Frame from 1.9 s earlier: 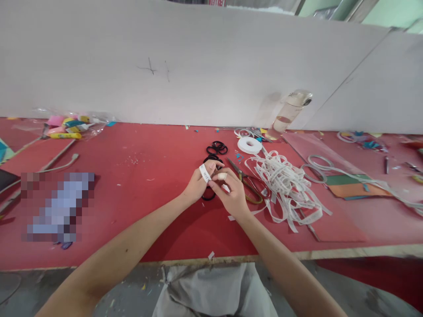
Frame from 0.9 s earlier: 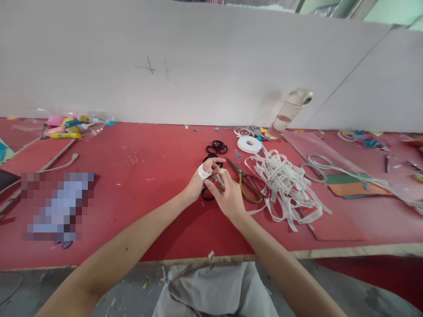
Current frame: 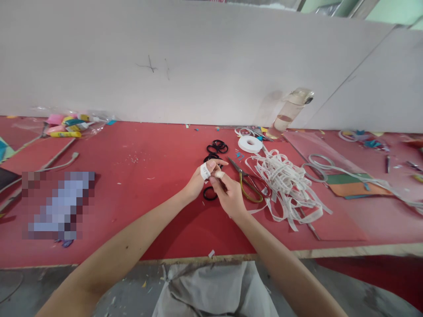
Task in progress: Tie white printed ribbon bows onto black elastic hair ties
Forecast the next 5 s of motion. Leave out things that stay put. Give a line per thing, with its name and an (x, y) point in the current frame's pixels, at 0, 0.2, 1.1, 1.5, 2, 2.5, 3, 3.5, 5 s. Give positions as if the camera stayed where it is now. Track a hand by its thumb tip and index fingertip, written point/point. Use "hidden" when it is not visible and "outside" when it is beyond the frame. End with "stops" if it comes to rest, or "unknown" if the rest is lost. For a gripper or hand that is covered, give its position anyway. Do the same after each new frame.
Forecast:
left hand: (214, 162)/(227, 165) (215, 163)/(228, 166) (221, 168)/(227, 167) (218, 165)/(226, 162) stops

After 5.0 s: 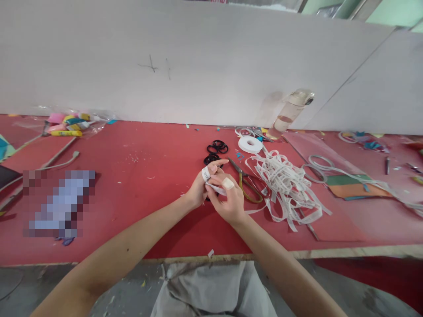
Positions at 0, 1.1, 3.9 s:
white printed ribbon: (207, 177) (205, 180) (220, 182)
right hand: (210, 186)/(208, 179) (209, 184)/(213, 170) (224, 184)/(215, 175)

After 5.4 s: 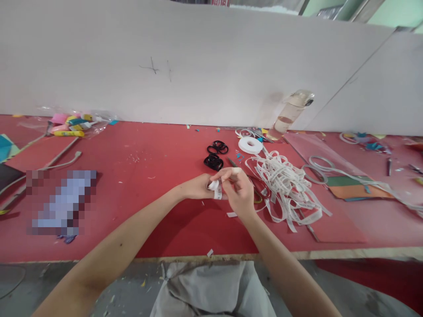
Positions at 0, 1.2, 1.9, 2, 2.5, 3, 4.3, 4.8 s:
white printed ribbon: (216, 188) (212, 188) (214, 182) (217, 186) (216, 181) (211, 175) (218, 187) (221, 195)
right hand: (222, 179)/(222, 180) (219, 182)/(213, 178) (228, 170)/(227, 167) (229, 169)/(228, 167) (233, 167)/(232, 165) (221, 182)/(217, 181) (229, 172)/(225, 170) (222, 185)/(221, 183)

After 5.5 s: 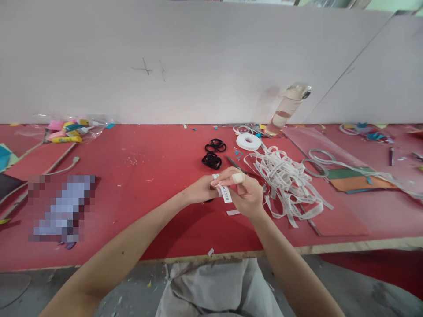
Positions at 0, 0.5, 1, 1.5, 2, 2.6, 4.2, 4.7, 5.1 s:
white printed ribbon: (224, 192) (220, 186) (217, 193) (215, 185) (214, 183) (216, 189) (216, 197) (215, 192) (213, 184)
left hand: (228, 193)/(226, 192) (230, 201)/(232, 195) (230, 207)/(227, 208) (219, 173)/(243, 207) (218, 168)/(246, 199) (226, 179)/(246, 209) (231, 206)/(258, 210) (225, 178)/(248, 211) (219, 167)/(253, 190)
right hand: (220, 191)/(219, 187) (217, 192)/(219, 174) (221, 179)/(221, 178) (230, 168)/(229, 168) (230, 163)/(227, 166) (226, 164)/(225, 168) unknown

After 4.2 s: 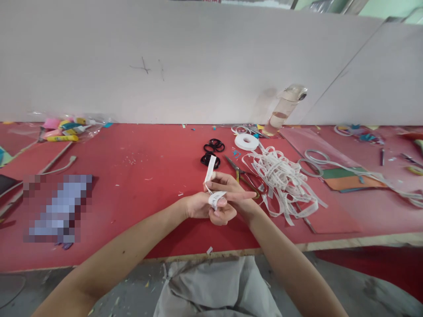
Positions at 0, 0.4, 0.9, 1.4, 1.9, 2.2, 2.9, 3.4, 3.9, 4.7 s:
white printed ribbon: (215, 196) (213, 192) (211, 183) (209, 177) (204, 173) (206, 175) (206, 174) (207, 174) (210, 175) (208, 188)
left hand: (229, 204)/(256, 209) (224, 178)/(246, 210) (217, 166)/(251, 189) (205, 158)/(222, 188) (200, 155)/(225, 170) (203, 157)/(224, 163) (208, 158)/(223, 162) (209, 157)/(224, 162) (213, 159)/(231, 175) (211, 169)/(245, 190)

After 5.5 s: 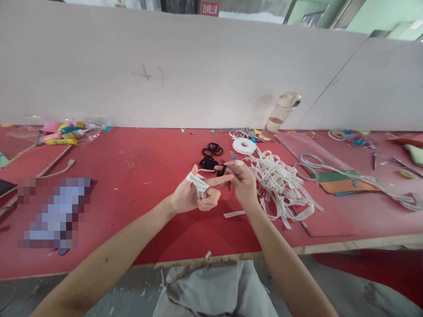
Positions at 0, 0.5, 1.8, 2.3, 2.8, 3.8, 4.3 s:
white printed ribbon: (199, 184) (203, 188) (211, 194) (216, 204) (216, 205) (215, 202) (213, 196)
black elastic hair tie: (221, 171) (210, 177) (213, 184) (203, 189) (208, 188) (204, 192) (214, 186)
left hand: (199, 162)/(234, 180) (205, 168)/(239, 187) (214, 176)/(248, 196) (223, 186)/(257, 216) (225, 187)/(258, 215) (223, 186)/(259, 218) (211, 175)/(246, 208)
right hand: (226, 170)/(225, 166) (217, 178)/(213, 175) (219, 174)/(220, 168) (213, 177)/(214, 172) (214, 179)/(216, 174) (220, 169)/(221, 165) (228, 178)/(231, 171)

